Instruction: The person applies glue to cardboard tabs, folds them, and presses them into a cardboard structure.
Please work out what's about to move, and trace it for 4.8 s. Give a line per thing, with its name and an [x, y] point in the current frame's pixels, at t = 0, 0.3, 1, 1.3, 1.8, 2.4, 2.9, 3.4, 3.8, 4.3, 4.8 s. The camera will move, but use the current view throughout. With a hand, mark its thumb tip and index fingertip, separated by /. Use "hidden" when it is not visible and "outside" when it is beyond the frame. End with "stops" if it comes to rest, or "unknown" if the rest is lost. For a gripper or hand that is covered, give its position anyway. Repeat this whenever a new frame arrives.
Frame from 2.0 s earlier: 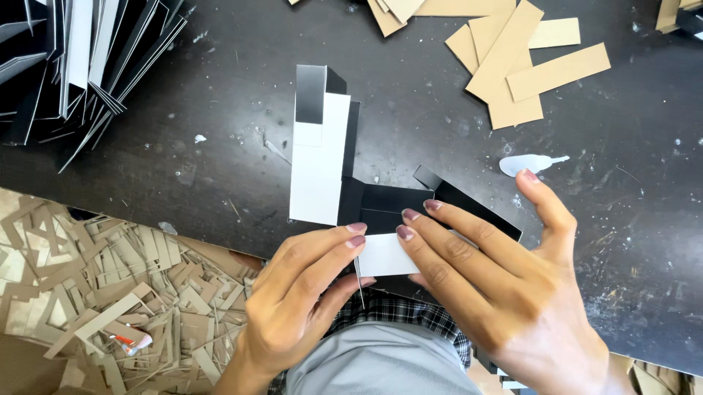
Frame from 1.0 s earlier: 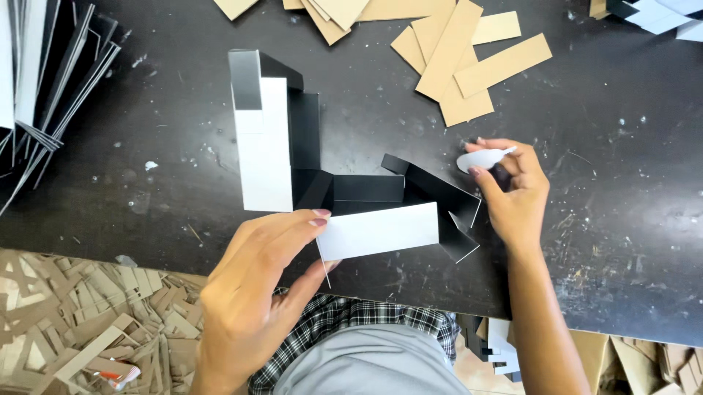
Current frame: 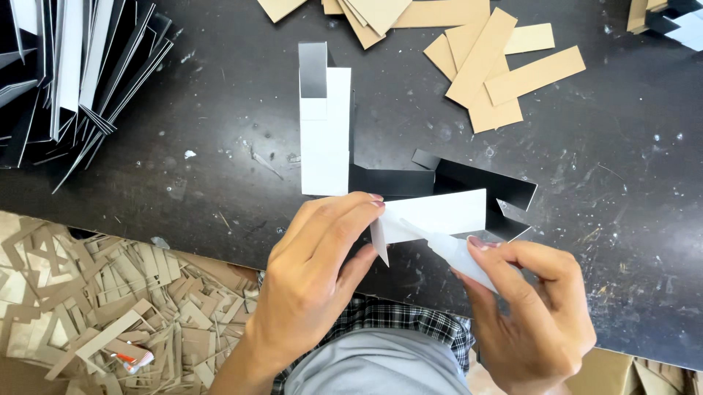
small white glue bottle: [464, 258] [462, 256] [451, 252] [450, 249] [450, 250] [449, 249] [450, 263] [451, 269] [452, 251] [632, 199] [562, 164]
right hand: [469, 257]/[477, 248] [459, 249]/[469, 246] [444, 244]/[455, 238] [449, 238]/[454, 237] [452, 241]/[454, 237] [453, 239]/[452, 237] [458, 252]/[453, 250] [459, 250]/[451, 256] [452, 245]/[457, 239] [610, 208]/[649, 190] [552, 175]/[575, 165]

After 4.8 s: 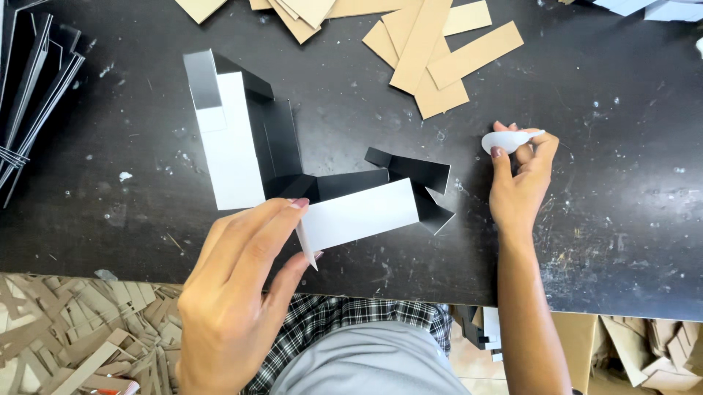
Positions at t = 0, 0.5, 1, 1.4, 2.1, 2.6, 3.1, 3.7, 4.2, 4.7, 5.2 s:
black and white cardboard box: [308, 181] [300, 191] [318, 198] [328, 192] [329, 191] [333, 188] [333, 191] [328, 183] [331, 189] [335, 180] [339, 185]
small white glue bottle: [507, 140] [500, 140] [500, 140] [500, 140] [500, 140] [500, 140] [500, 140] [500, 140] [503, 143] [511, 243] [501, 250]
left hand: [303, 241]/[300, 210] [297, 245]/[304, 213] [310, 247]/[330, 214] [329, 241]/[326, 218] [331, 245]/[330, 212] [348, 243]/[343, 216] [362, 236]/[360, 214] [358, 238]/[351, 214] [365, 224]/[352, 208] [370, 229]/[364, 204] [380, 224]/[363, 208]
right hand: [500, 152]/[519, 140] [536, 235]/[597, 158] [380, 253]/[385, 206] [383, 241]/[395, 219] [381, 244]/[398, 227] [383, 247]/[399, 232] [384, 251]/[400, 233] [564, 157]/[604, 137] [488, 148]/[502, 135] [497, 254]/[518, 221] [489, 257]/[522, 239]

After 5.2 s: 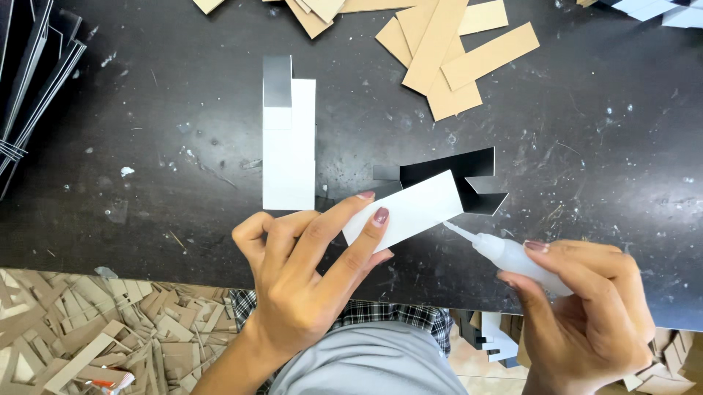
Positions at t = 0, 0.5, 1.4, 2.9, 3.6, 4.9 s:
black and white cardboard box: [354, 189] [353, 190] [353, 189] [350, 181] [362, 184] [372, 182]
small white glue bottle: [518, 261] [506, 260] [504, 257] [500, 175] stops
left hand: [393, 229]/[379, 214] [393, 233]/[378, 215] [396, 234]/[379, 217] [392, 225]/[379, 207] [394, 238]/[386, 217] [402, 235]/[395, 211]
right hand: [504, 266]/[538, 249] [500, 261]/[526, 251] [503, 262]/[524, 251] [492, 184]/[499, 164] [485, 232]/[512, 207] [464, 231]/[456, 231]

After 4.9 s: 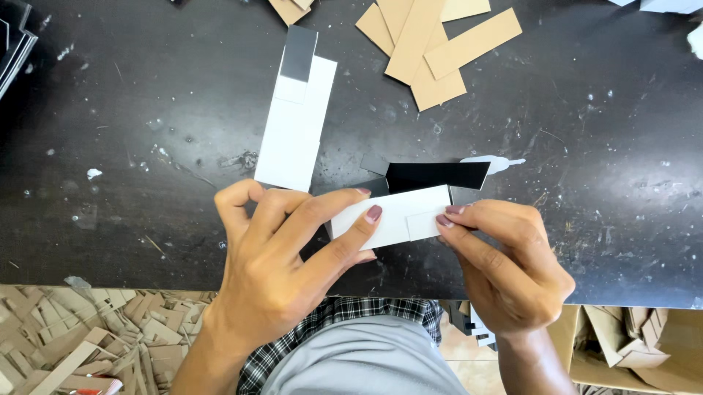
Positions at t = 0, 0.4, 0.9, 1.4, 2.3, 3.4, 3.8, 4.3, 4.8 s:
black and white cardboard box: [354, 181] [355, 187] [354, 193] [333, 184] [274, 185] [260, 155] [246, 164] [242, 159] [261, 156]
left hand: [386, 235]/[377, 212] [390, 244]/[380, 222] [391, 263]/[379, 231] [357, 246]/[366, 244] [282, 272]/[241, 269] [317, 257]/[230, 192] [310, 243]/[214, 200] [313, 233]/[240, 207] [295, 229]/[233, 208]
right hand: [449, 229]/[442, 229] [451, 229]/[443, 229] [432, 265]/[435, 236] [487, 264]/[505, 227] [408, 229]/[381, 251] [316, 245]/[302, 234] [327, 231]/[329, 225] [318, 242]/[312, 226] [319, 256]/[308, 226]

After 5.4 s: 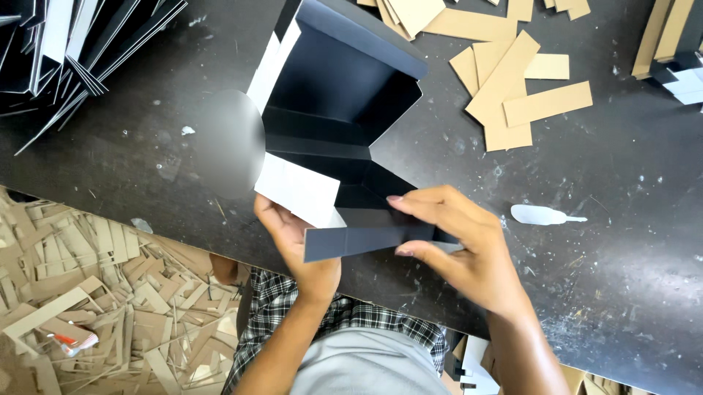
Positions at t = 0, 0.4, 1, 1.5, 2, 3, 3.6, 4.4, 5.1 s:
black and white cardboard box: [335, 148] [350, 151] [361, 158] [388, 167] [399, 180] [402, 185] [407, 190] [404, 190] [411, 188]
small white glue bottle: [542, 215] [542, 215] [542, 215] [546, 220] [560, 267] [566, 268] [568, 273] [567, 274] [533, 192]
left hand: [336, 214]/[276, 184] [405, 254]/[376, 179] [447, 196]/[456, 191] [458, 209]/[464, 203] [476, 218]/[491, 207] [481, 228]/[490, 214] [488, 226]/[495, 218] [485, 225]/[492, 217] [476, 226]/[493, 208]
right hand: [398, 249]/[395, 204] [487, 228]/[459, 211] [610, 253]/[700, 247] [526, 224]/[537, 209] [551, 267]/[563, 250] [561, 270]/[565, 261] [567, 272]/[562, 263] [563, 275]/[560, 266] [518, 201]/[532, 187]

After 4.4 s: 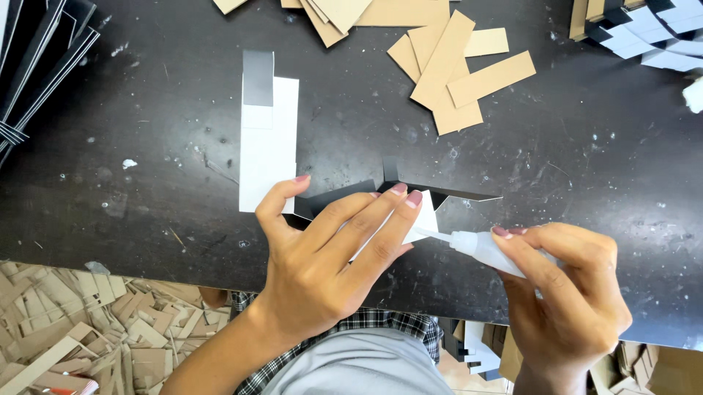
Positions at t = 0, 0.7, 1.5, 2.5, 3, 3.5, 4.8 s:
black and white cardboard box: [324, 192] [335, 188] [320, 206] [316, 211] [316, 212] [317, 212] [293, 198]
small white glue bottle: [491, 250] [477, 169] [468, 169] [468, 169] [468, 169] [468, 169] hidden
left hand: [410, 214]/[413, 205] [407, 215]/[414, 195] [386, 242]/[405, 223] [388, 243]/[407, 223] [387, 243]/[409, 223] [392, 245]/[409, 228] [195, 284]/[102, 257]
right hand: [503, 249]/[500, 240] [471, 180]/[481, 164] [480, 242]/[454, 237] [440, 259]/[426, 250] [448, 259]/[419, 253] [442, 255]/[417, 252] [479, 238]/[518, 155]

